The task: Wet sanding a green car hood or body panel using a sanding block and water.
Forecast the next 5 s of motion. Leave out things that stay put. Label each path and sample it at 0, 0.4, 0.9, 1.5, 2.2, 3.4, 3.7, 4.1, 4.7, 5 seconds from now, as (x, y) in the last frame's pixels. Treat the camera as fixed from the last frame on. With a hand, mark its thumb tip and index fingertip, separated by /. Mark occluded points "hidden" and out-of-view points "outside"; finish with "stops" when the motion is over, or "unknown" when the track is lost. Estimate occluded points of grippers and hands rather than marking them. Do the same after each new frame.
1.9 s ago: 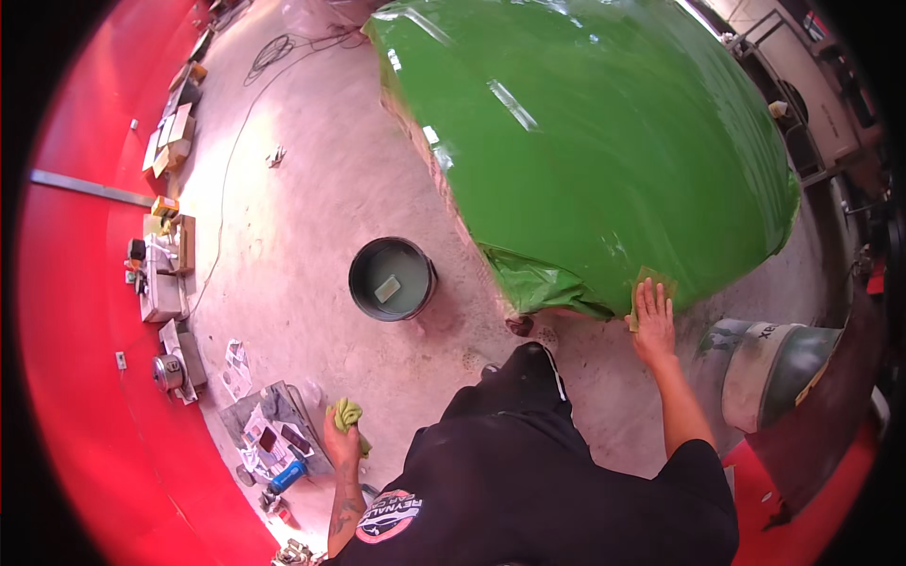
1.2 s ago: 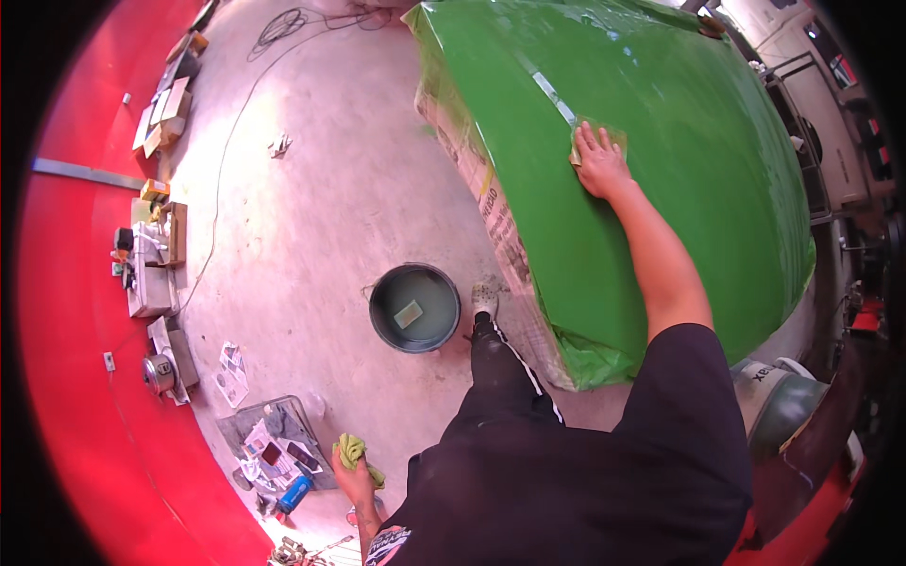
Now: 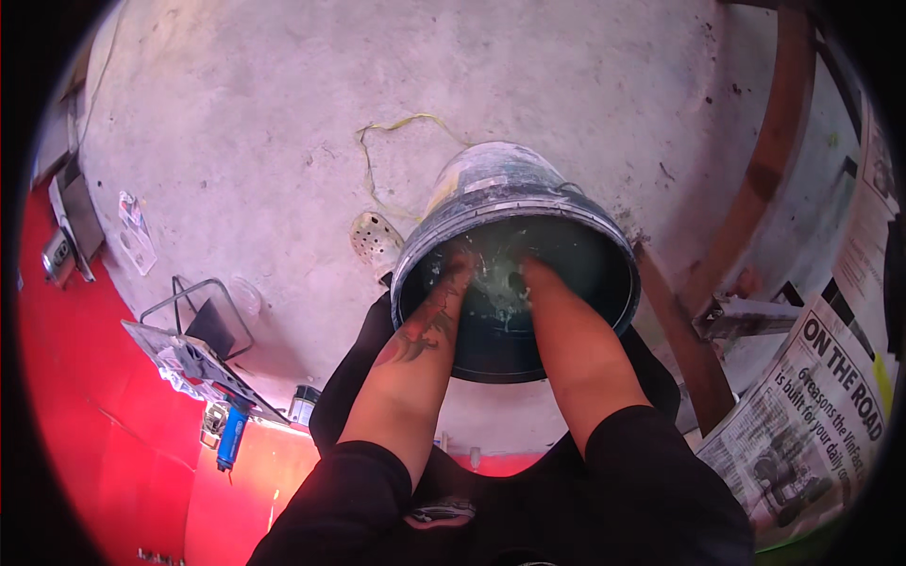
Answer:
yellow-green cloth: (498, 276) (406, 308) hidden hidden hidden hidden hidden hidden (843, 239) (830, 231)
tan sandpaper sheet: hidden (442, 283) hidden (849, 278) (822, 161) (839, 111) (843, 105) (847, 133) hidden (837, 214)
left hand: (442, 278)/(426, 269) (400, 312)/(378, 285) unknown
right hand: (467, 284)/(471, 280) (434, 282)/(432, 274) unknown

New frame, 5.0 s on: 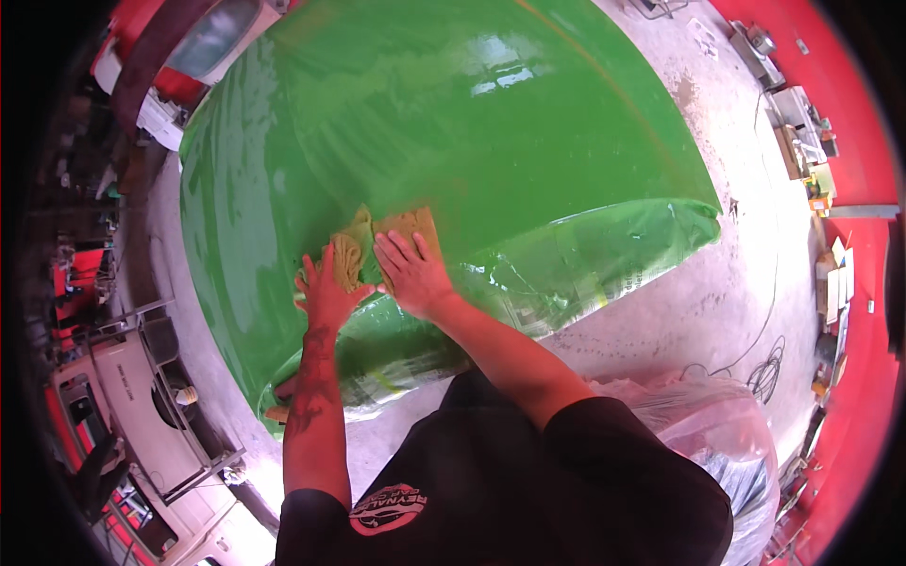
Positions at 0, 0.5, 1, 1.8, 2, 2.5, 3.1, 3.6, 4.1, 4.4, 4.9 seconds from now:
yellow-green cloth: (347, 255) (344, 261) (338, 271) (349, 265) (348, 265) (358, 249) (300, 322) (300, 320) (304, 314) (302, 327) (304, 319)
tan sandpaper sheet: (409, 235) (428, 233) (373, 207) (543, 150) (536, 164) (556, 192) (536, 196) (340, 294) (381, 260) (386, 230) (348, 251)
left hand: (372, 292)/(325, 245) (373, 304)/(318, 252) (372, 309)/(319, 254) (384, 303)/(330, 252) (387, 300)/(334, 249) (390, 275)/(345, 238) (308, 338)/(283, 322) (307, 339)/(284, 321) (311, 334)/(289, 317) (311, 346)/(287, 328) (317, 336)/(290, 319)
right hand: (377, 290)/(377, 249) (389, 285)/(389, 240) (344, 250)/(345, 218) (510, 180)/(520, 139) (499, 193)/(510, 156) (533, 227)/(536, 186) (518, 236)/(511, 197) (358, 340)/(336, 319) (377, 314)/(365, 277) (384, 281)/(369, 243) (328, 301)/(325, 264)

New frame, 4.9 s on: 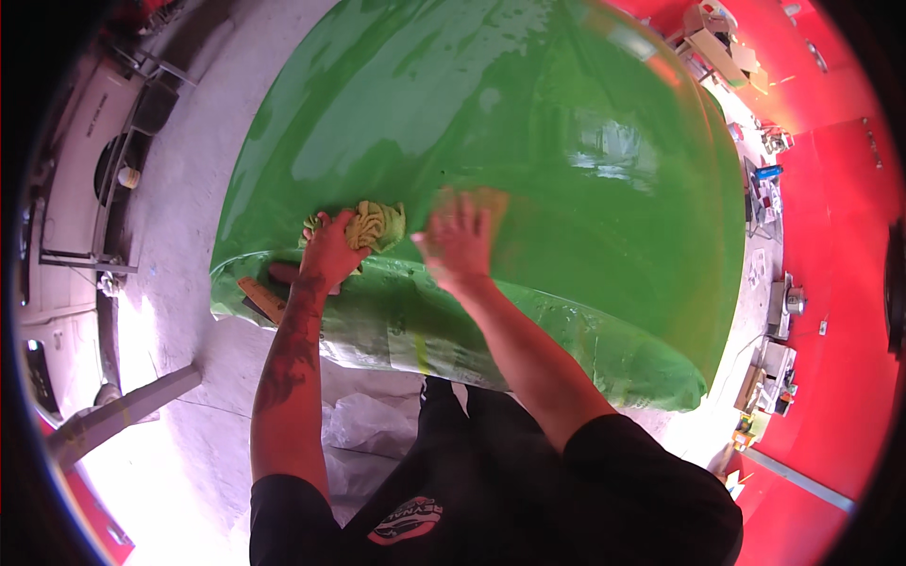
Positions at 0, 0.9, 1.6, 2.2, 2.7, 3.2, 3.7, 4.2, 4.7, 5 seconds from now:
yellow-green cloth: (368, 226) (357, 234) (356, 231) (345, 229) (340, 220) (433, 208) (715, 334) (609, 173) (447, 190) (451, 199)
tan sandpaper sheet: (474, 212) (434, 208) (447, 232) (485, 259) (609, 309) (658, 330) (634, 323) (650, 334) (641, 306) (687, 320)
left hand: (368, 253)/(352, 214) (357, 264)/(339, 223) (353, 264)/(337, 220) (340, 266)/(331, 222) (329, 249)/(329, 213) (424, 233)/(448, 205) (704, 342)/(717, 329) (611, 193)/(620, 144) (447, 205)/(430, 168) (454, 217)/(430, 176)
right hand: (414, 234)/(437, 200) (395, 256)/(401, 215) (408, 280)/(414, 239) (439, 295)/(457, 256) (569, 290)/(598, 282) (638, 299)/(663, 306) (604, 303)/(625, 296) (631, 313)/(651, 312) (607, 293)/(634, 286) (670, 301)/(689, 296)

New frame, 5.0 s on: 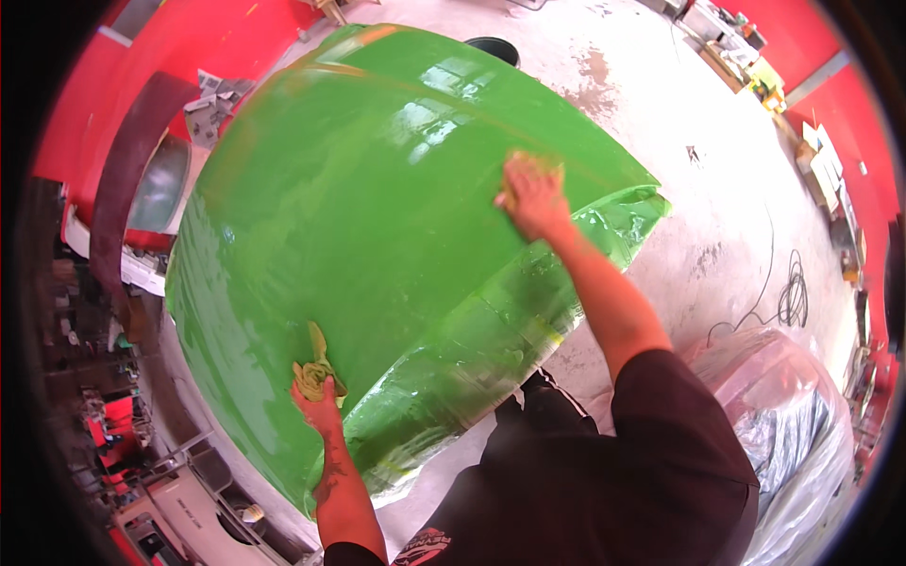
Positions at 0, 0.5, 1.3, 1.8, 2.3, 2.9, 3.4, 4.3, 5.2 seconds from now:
tan sandpaper sheet: (537, 175) (501, 171) (487, 122) (441, 111) (464, 181) (411, 217) (451, 272) (309, 232) (350, 294)
left hand: (327, 379)/(295, 378) (328, 381)/(297, 387) (332, 391)/(301, 393) (335, 391)/(303, 392) (340, 389)/(305, 390) (343, 381)/(306, 385) (346, 375)/(309, 382) (340, 366)/(307, 373) unknown
right hand: (498, 195)/(509, 160) (465, 193)/(475, 157) (462, 147)/(472, 116) (411, 135)/(424, 103) (445, 231)/(442, 186) (411, 267)/(395, 227) (469, 324)/(438, 286) (331, 274)/(312, 247) (380, 333)/(347, 309)

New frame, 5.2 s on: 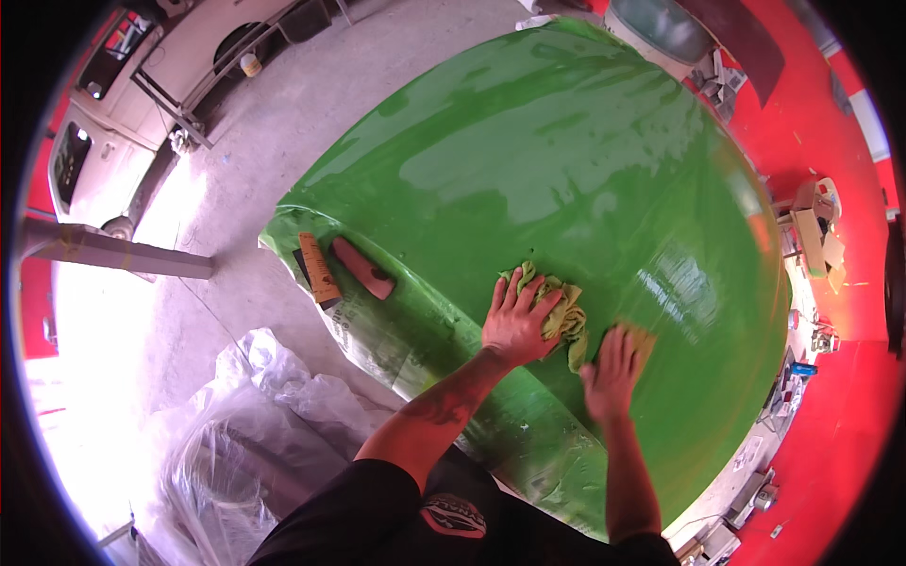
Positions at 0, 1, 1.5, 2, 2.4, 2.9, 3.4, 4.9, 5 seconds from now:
yellow-green cloth: hidden (564, 311) (555, 316) (552, 313) (560, 312) (563, 316) (554, 317) (532, 304) (535, 308)
tan sandpaper sheet: (630, 348) (686, 306) (640, 383) (590, 384) (662, 279) (708, 284) (690, 333) (695, 386) (666, 455)
right hand: (585, 370)/(612, 335) (647, 317)/(668, 293) (596, 398)/(624, 369) (546, 409)/(570, 372) (613, 292)/(639, 267) (664, 284)/(688, 267) (655, 343)/(678, 320) (667, 380)/(694, 371) (638, 443)/(667, 437)

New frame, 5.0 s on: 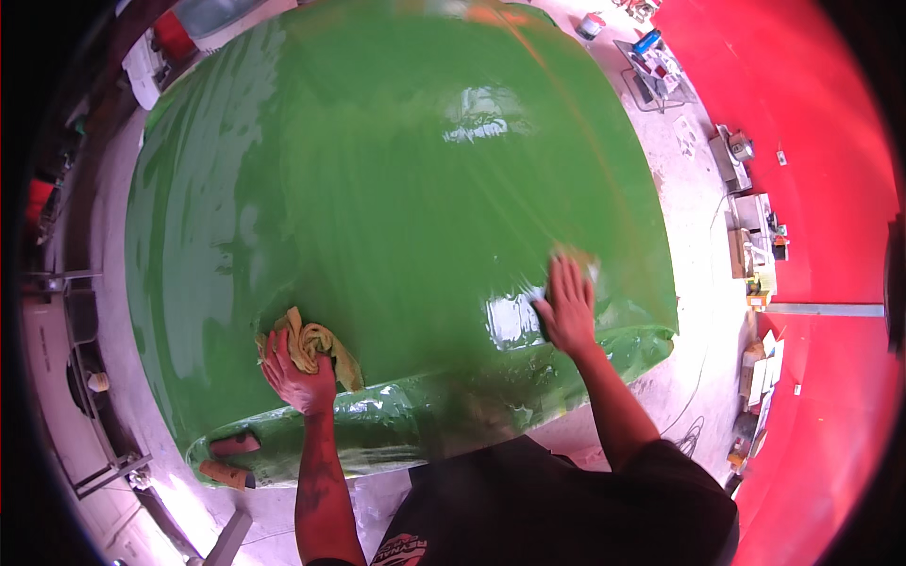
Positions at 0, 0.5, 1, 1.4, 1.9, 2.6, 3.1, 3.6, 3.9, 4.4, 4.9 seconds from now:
tan sandpaper sheet: (575, 272) (375, 170) (480, 164) (599, 184) (610, 237) (618, 294) (595, 325) (586, 324) (558, 326) (572, 327) (556, 305)
left hand: (310, 356)/(281, 332) (311, 354)/(283, 331) (307, 359)/(278, 336) (308, 356)/(279, 333) (303, 351)/(271, 328) (306, 340)/(274, 319) (301, 337)/(270, 317) (297, 336)/(267, 315) stops
right hand: (535, 296)/(556, 258) (346, 202)/(360, 174) (430, 186)/(453, 154) (545, 176)/(568, 160) (567, 236)/(589, 214) (564, 293)/(595, 271) (536, 339)/(562, 308) (549, 334)/(573, 307) (527, 325)/(558, 304) (541, 319)/(576, 302) (524, 307)/(557, 285)

